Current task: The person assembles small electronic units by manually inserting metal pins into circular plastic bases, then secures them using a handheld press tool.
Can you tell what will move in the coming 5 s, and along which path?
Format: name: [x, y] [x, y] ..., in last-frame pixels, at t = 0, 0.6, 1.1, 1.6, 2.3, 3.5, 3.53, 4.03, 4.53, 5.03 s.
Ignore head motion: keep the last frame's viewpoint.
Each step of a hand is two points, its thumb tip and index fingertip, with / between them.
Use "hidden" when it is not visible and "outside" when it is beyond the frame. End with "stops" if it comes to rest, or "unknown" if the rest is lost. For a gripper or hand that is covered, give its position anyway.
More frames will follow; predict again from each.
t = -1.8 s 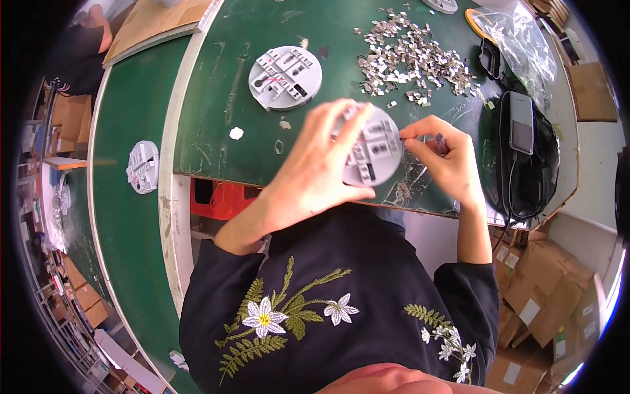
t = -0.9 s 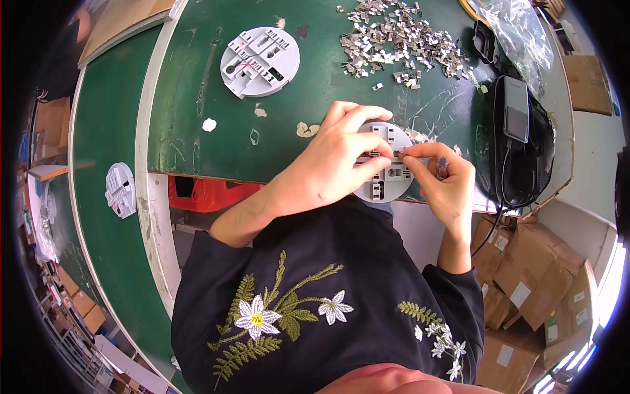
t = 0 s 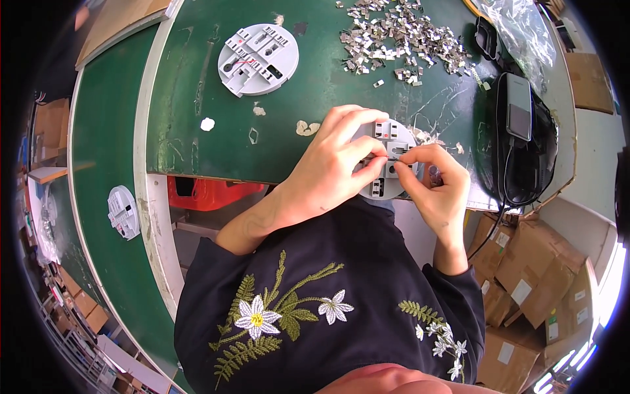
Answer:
screwdriver with translucent purple handle: [433, 174] [413, 174] [417, 156] [407, 158] [412, 159] [488, 172] [484, 172] [454, 173] [484, 157] [416, 87]
small metal clip: [396, 160] [387, 156] [391, 148] [385, 153] hidden hidden hidden hidden hidden hidden
left hand: [378, 161]/[380, 156] [374, 162]/[376, 157] [374, 156]/[379, 149] [371, 158]/[377, 151] [368, 158]/[377, 149] [373, 172]/[385, 134] [374, 174]/[386, 131] unknown
right hand: [400, 171]/[404, 166] [396, 167]/[398, 160] [400, 164]/[399, 156] [397, 164]/[394, 156] [406, 161]/[400, 152] [476, 137]/[457, 177] [469, 141]/[450, 180] [420, 149]/[421, 183] [466, 137]/[452, 163] [404, 88]/[397, 78]

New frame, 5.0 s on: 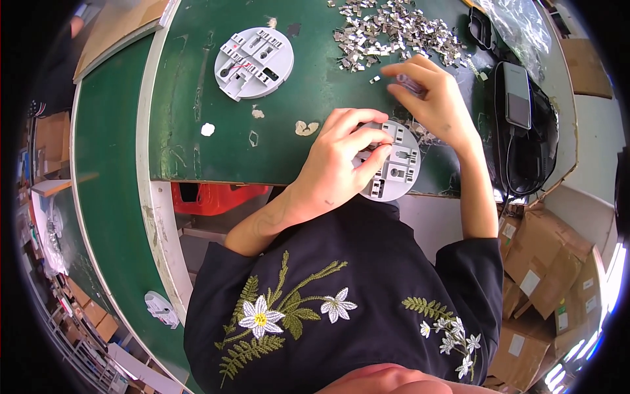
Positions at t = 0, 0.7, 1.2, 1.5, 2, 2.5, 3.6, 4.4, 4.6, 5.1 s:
screwdriver with translucent purple handle: [411, 85] [422, 139] [417, 140] [416, 140] [413, 130] [433, 135] [386, 164] [492, 123] [509, 130] [478, 136]
left hand: [384, 152]/[389, 141] [379, 145]/[386, 137] [381, 148]/[390, 142] [382, 150]/[389, 144] [383, 152]/[389, 146] [380, 151]/[386, 143] [366, 157]/[382, 143] [380, 151]/[387, 147] [378, 150]/[388, 146] [384, 188]/[391, 126]
right hand: [398, 87]/[390, 77] [411, 144]/[404, 137] [415, 149]/[404, 138] [414, 148]/[404, 138] [408, 144]/[405, 138] [404, 149]/[403, 147] [401, 169]/[386, 146] [458, 113]/[460, 139] [468, 103]/[469, 143] [443, 111]/[447, 153]

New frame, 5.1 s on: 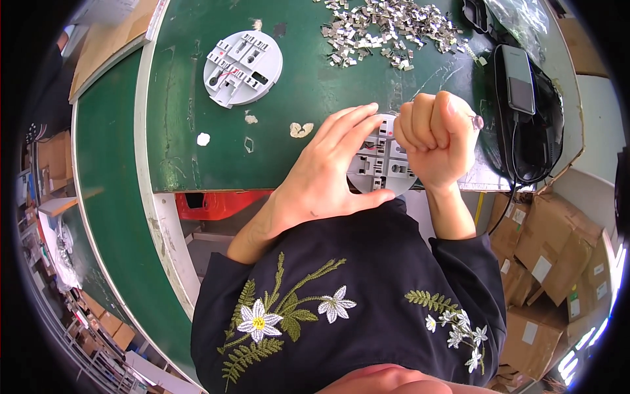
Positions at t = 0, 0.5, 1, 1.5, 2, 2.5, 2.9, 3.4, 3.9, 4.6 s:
round gray plastic base: [381, 156] [381, 158] [243, 111] [140, 257] stops
round gray plastic base: [242, 68] [242, 68] [242, 68] [242, 68] [272, 90] [384, 147] [386, 148] [382, 144] [385, 143] [382, 139]
screwdriver with translucent purple handle: [475, 122] [447, 130] [532, 165] [419, 109] [385, 66] [450, 125] [443, 125] [441, 131] [439, 135] [430, 134]
small metal clip: hidden hidden hidden hidden hidden [409, 137] [403, 132] [403, 135] [399, 139] [391, 137]
left hand: [384, 183]/[385, 119] [382, 196]/[385, 119] [275, 147]/[205, 90] [194, 94]/[150, 83] [295, 129]/[254, 60] [390, 181]/[391, 124] [386, 150]/[386, 138] [373, 132]/[370, 120] [377, 149]/[378, 143] [379, 144]/[380, 135]
right hand: [436, 99]/[445, 143] [406, 113]/[414, 149] [517, 135]/[499, 168] [394, 103]/[396, 108] [378, 73]/[376, 69] [413, 146]/[414, 138] [412, 141]/[409, 130] [410, 146]/[407, 134] [407, 147]/[405, 137] [401, 147]/[401, 141]

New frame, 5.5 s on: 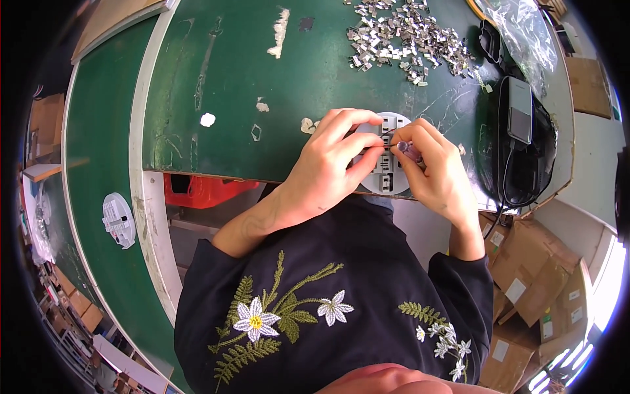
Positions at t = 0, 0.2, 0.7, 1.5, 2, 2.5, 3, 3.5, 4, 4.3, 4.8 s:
screwdriver with translucent purple handle: [408, 150] [405, 149] [382, 156] [442, 154] [508, 156] [464, 156] [503, 139] [438, 86] [432, 92] [425, 106] [439, 122]
small metal clip: hidden hidden hidden hidden hidden hidden hidden [414, 78] [413, 85] [413, 99] [401, 130]
left hand: [374, 153]/[381, 144] [372, 151]/[380, 143] [367, 153]/[376, 144] [377, 149]/[387, 147] [371, 154]/[384, 133] [370, 169]/[388, 120] [375, 180]/[388, 113] [376, 179]/[393, 111] [377, 184]/[395, 112] [384, 176]/[391, 124] [386, 146]/[389, 140]
right hand: [403, 155]/[398, 149] [402, 155]/[395, 146] [403, 161]/[389, 146] [417, 158]/[413, 151] [489, 127]/[473, 169] [422, 126]/[420, 164] [454, 111]/[458, 138] [425, 86]/[426, 78] [421, 96]/[424, 89] [417, 105]/[418, 95] [410, 134]/[405, 129]

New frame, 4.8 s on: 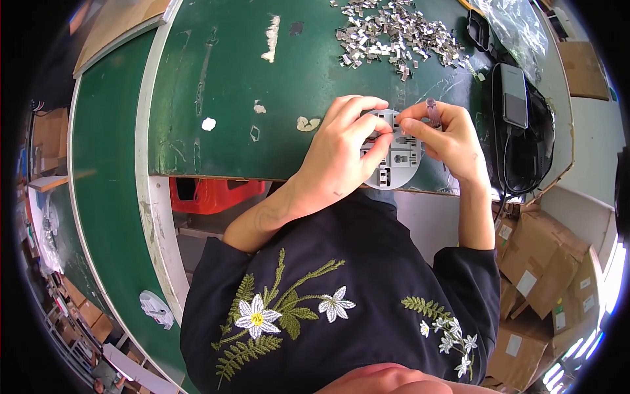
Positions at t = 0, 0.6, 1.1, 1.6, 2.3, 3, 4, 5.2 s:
screwdriver with translucent purple handle: [433, 112] [430, 113] [428, 114] [433, 119] [410, 133] [396, 150] [496, 94] [484, 153]
small metal clip: [397, 123] [395, 126] [395, 128] [397, 130] [387, 132] hidden hidden hidden
left hand: [384, 139]/[385, 133] [384, 141]/[384, 136] [387, 143]/[386, 138] [389, 142]/[389, 137] [377, 142]/[380, 135] [372, 143]/[379, 136] [380, 145]/[387, 140] [387, 187]/[391, 122]
right hand: [406, 125]/[400, 122] [402, 128]/[397, 127] [400, 128]/[396, 128] [405, 133]/[399, 130] [399, 140]/[400, 135] [398, 153]/[388, 138] [470, 89]/[469, 132] [449, 114]/[446, 150]

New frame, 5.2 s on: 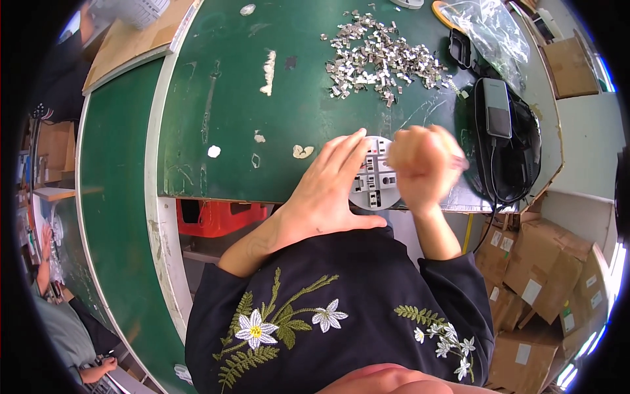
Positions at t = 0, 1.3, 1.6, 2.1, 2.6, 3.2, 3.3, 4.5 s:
round gray plastic base: [374, 173] [109, 193] stops
screwdriver with translucent purple handle: [459, 164] [475, 150] [467, 149] [407, 184] [409, 184] [419, 176] [419, 177] [417, 182]
left hand: [376, 204]/[375, 143] [211, 104]/[183, 82] [292, 74]/[281, 43] [345, 17]/[344, 0] [155, 13]/[145, 8] [140, 28]/[128, 27] [144, 25]/[132, 24] [160, 3]/[124, 22]
right hand: [423, 131]/[423, 164] [458, 130]/[455, 161] [453, 133]/[453, 163] [436, 135]/[440, 162] [439, 135]/[443, 161] [449, 126]/[454, 150] [451, 128]/[456, 152] [449, 134]/[452, 157]

